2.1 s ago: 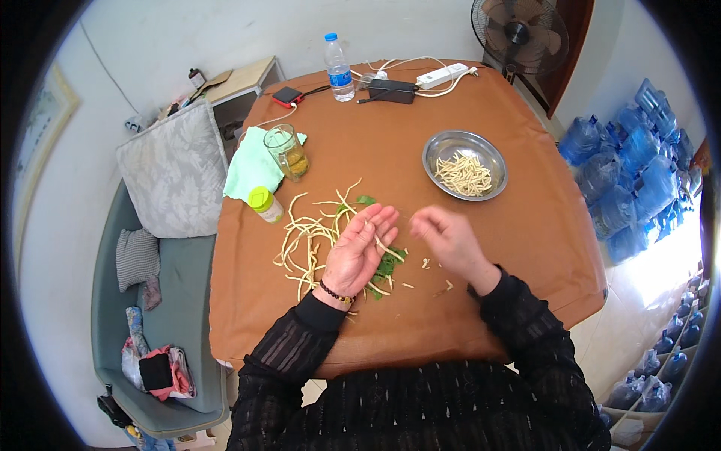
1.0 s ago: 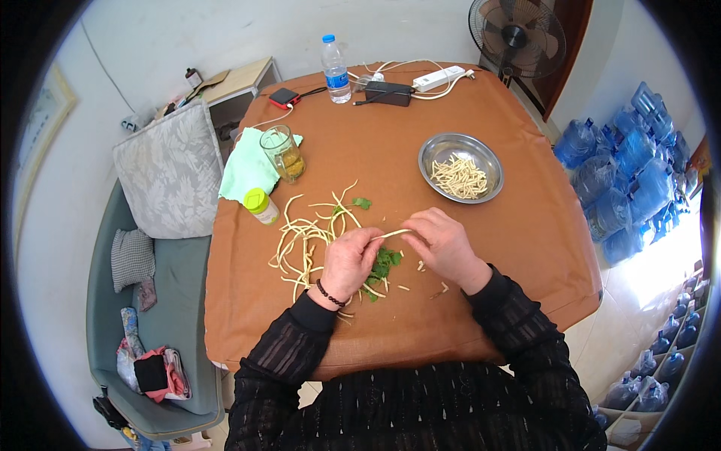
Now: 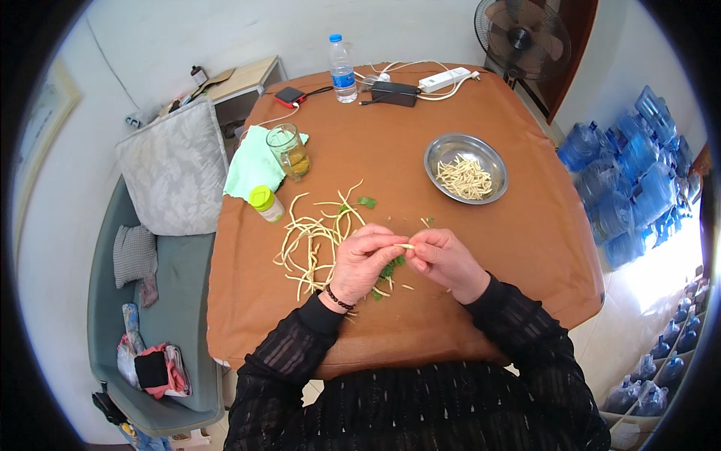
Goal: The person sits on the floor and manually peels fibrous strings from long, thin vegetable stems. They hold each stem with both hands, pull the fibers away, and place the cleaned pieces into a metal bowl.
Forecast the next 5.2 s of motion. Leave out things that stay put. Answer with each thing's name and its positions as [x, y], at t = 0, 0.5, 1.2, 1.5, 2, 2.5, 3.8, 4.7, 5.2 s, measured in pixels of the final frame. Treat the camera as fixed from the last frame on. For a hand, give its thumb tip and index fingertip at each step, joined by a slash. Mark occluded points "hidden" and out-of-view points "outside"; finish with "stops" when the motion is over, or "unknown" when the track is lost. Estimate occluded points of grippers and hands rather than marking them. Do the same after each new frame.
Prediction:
pale vegetable stem: [404, 246] [390, 224] [399, 233] [399, 235] [392, 236] [390, 233] [392, 240] [408, 219] hidden
left hand: [399, 250]/[404, 240] [380, 230]/[396, 224] [390, 241]/[395, 242] [389, 241]/[389, 239] [385, 240]/[384, 234] [383, 238]/[383, 231] [385, 246]/[383, 245] [370, 229]/[376, 231] [364, 226]/[368, 218]
right hand: [413, 244]/[408, 254] [415, 220]/[414, 220] [400, 237]/[398, 237] [400, 239]/[405, 245] [401, 236]/[403, 239] [404, 240]/[406, 239] [404, 244]/[411, 242] [423, 220]/[414, 230] [460, 176]/[456, 171]

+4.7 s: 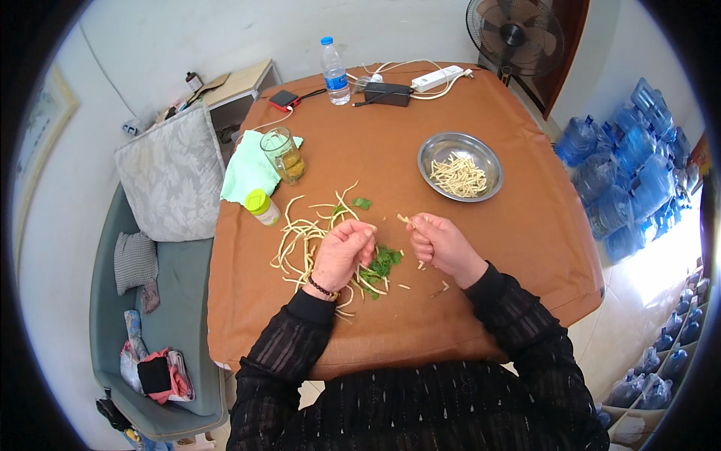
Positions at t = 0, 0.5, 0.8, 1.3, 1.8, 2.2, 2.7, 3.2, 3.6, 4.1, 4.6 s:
long pale vegetable stem: [348, 210] [348, 210] [355, 221] [385, 220] [395, 217] [392, 233] [386, 226] [390, 233] [393, 233] [389, 232] [387, 245]
left hand: [366, 230]/[372, 232] [361, 227]/[364, 219] [358, 234]/[357, 230] [364, 236]/[360, 232] [371, 240]/[366, 243] [380, 248]/[381, 237] [373, 242]/[375, 236] [379, 244]/[381, 237] [382, 247]/[385, 239] [381, 245]/[386, 233] [386, 251]/[388, 240]
right hand: [418, 220]/[410, 230] [455, 175]/[451, 170] [421, 213]/[424, 203] [392, 240]/[388, 240] [432, 197]/[424, 198] [411, 224]/[400, 221] [445, 194]/[444, 212] [414, 228]/[411, 219] [411, 233]/[415, 234] [415, 216]/[405, 217] [402, 230]/[398, 237]

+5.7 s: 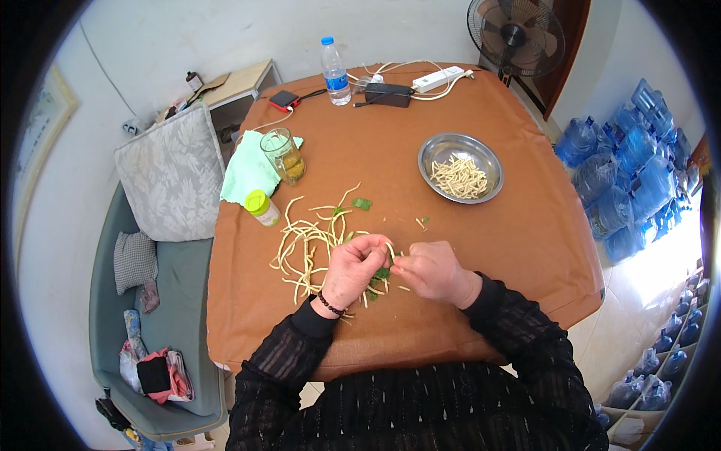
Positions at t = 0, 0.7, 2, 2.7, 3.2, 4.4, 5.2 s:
long pale vegetable stem: [390, 249] [396, 261] [400, 232] [397, 232] [394, 228] [386, 247] [395, 270]
left hand: [386, 247]/[392, 245] [389, 260]/[396, 257] [382, 245]/[391, 244] [386, 246]/[389, 242] [382, 239]/[384, 234] [385, 254]/[383, 251] [389, 276]/[392, 281]
right hand: [394, 270]/[402, 265] [393, 281]/[401, 274] [420, 216]/[420, 223] [411, 229]/[417, 228] [414, 223]/[413, 232] [402, 241]/[406, 241] [400, 259]/[403, 262]

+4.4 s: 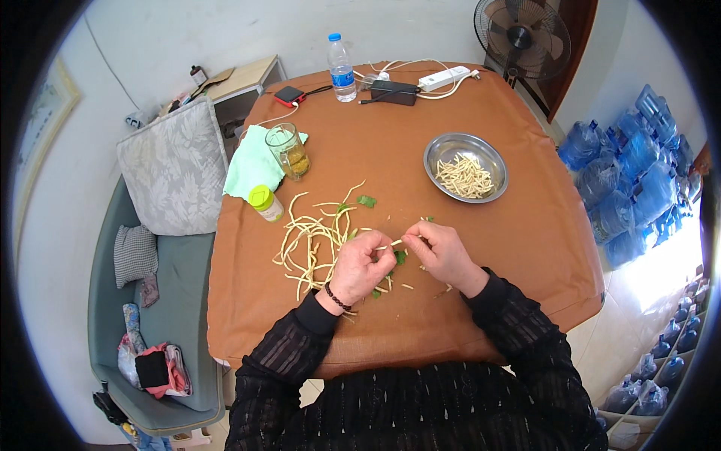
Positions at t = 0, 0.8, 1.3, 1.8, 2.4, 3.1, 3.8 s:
long pale vegetable stem: [390, 245] [399, 269] [375, 224] [396, 233] [396, 234] [389, 248] [389, 232]
left hand: [389, 252]/[387, 249] [392, 274]/[396, 279] [372, 227]/[385, 220] [383, 238]/[392, 230] [388, 247]/[391, 238] [391, 250]/[389, 247] [383, 238]/[390, 229]
right hand: [406, 239]/[410, 240] [404, 257]/[407, 260] [462, 182]/[448, 184] [411, 228]/[406, 228] [410, 231]/[404, 228] [401, 250]/[404, 247] [405, 238]/[400, 241]

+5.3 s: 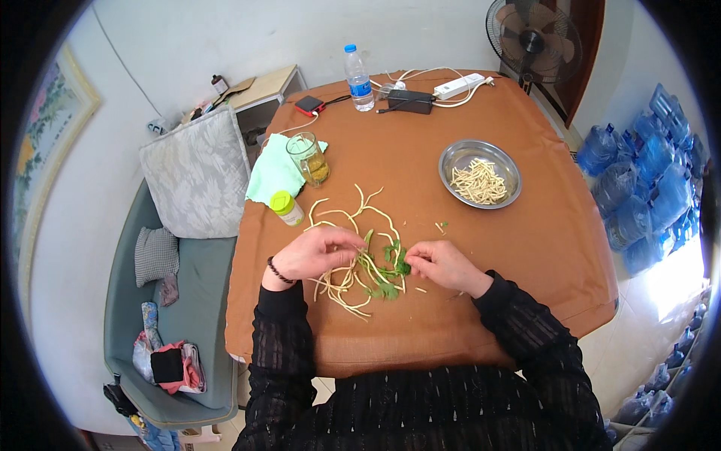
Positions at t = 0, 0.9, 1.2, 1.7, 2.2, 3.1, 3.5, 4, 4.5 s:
curved pale vegetable stem: [366, 257] [389, 226] [378, 251] [402, 211] [404, 231] [399, 243] [409, 226] [402, 238] [403, 239]
left hand: [349, 254]/[363, 244] [384, 228]/[385, 225] [341, 208]/[346, 205] [388, 223]/[399, 232] [383, 225]/[386, 247] [392, 230]/[388, 256] [366, 220]/[372, 233] [394, 241]/[395, 227] [400, 245]/[399, 218]
right hand: [410, 261]/[409, 264] [401, 242]/[403, 236] [392, 259]/[392, 260] [424, 227]/[424, 210] [424, 229]/[420, 247] [408, 250]/[404, 250] [424, 234]/[424, 227] [416, 243]/[417, 236] [414, 246]/[416, 240]

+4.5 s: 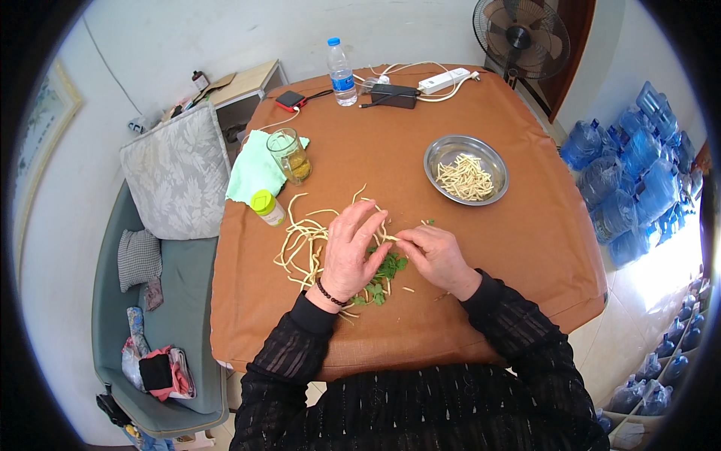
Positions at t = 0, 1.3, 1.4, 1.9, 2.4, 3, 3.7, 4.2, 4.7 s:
curved pale vegetable stem: [390, 238] [387, 245] [391, 266] [391, 238] [403, 227] hidden hidden hidden hidden
thin pale vegetable stem: [357, 194] [357, 194] [357, 194] [357, 194] [357, 194] [357, 194] [351, 186] [406, 235] [395, 236]
left hand: [387, 244]/[386, 217] [386, 244]/[385, 245] [367, 231]/[371, 237] [377, 233]/[389, 230] [371, 228]/[381, 228] [361, 229]/[361, 232] [345, 206]/[337, 205] [385, 242]/[382, 238] [392, 242]/[388, 239]
right hand: [401, 245]/[404, 239] [398, 252]/[402, 259] [397, 262]/[397, 276] [397, 247]/[391, 239] [403, 236]/[398, 244] [459, 181]/[441, 186] [391, 249]/[391, 257] [405, 234]/[402, 232] [403, 235]/[397, 238]

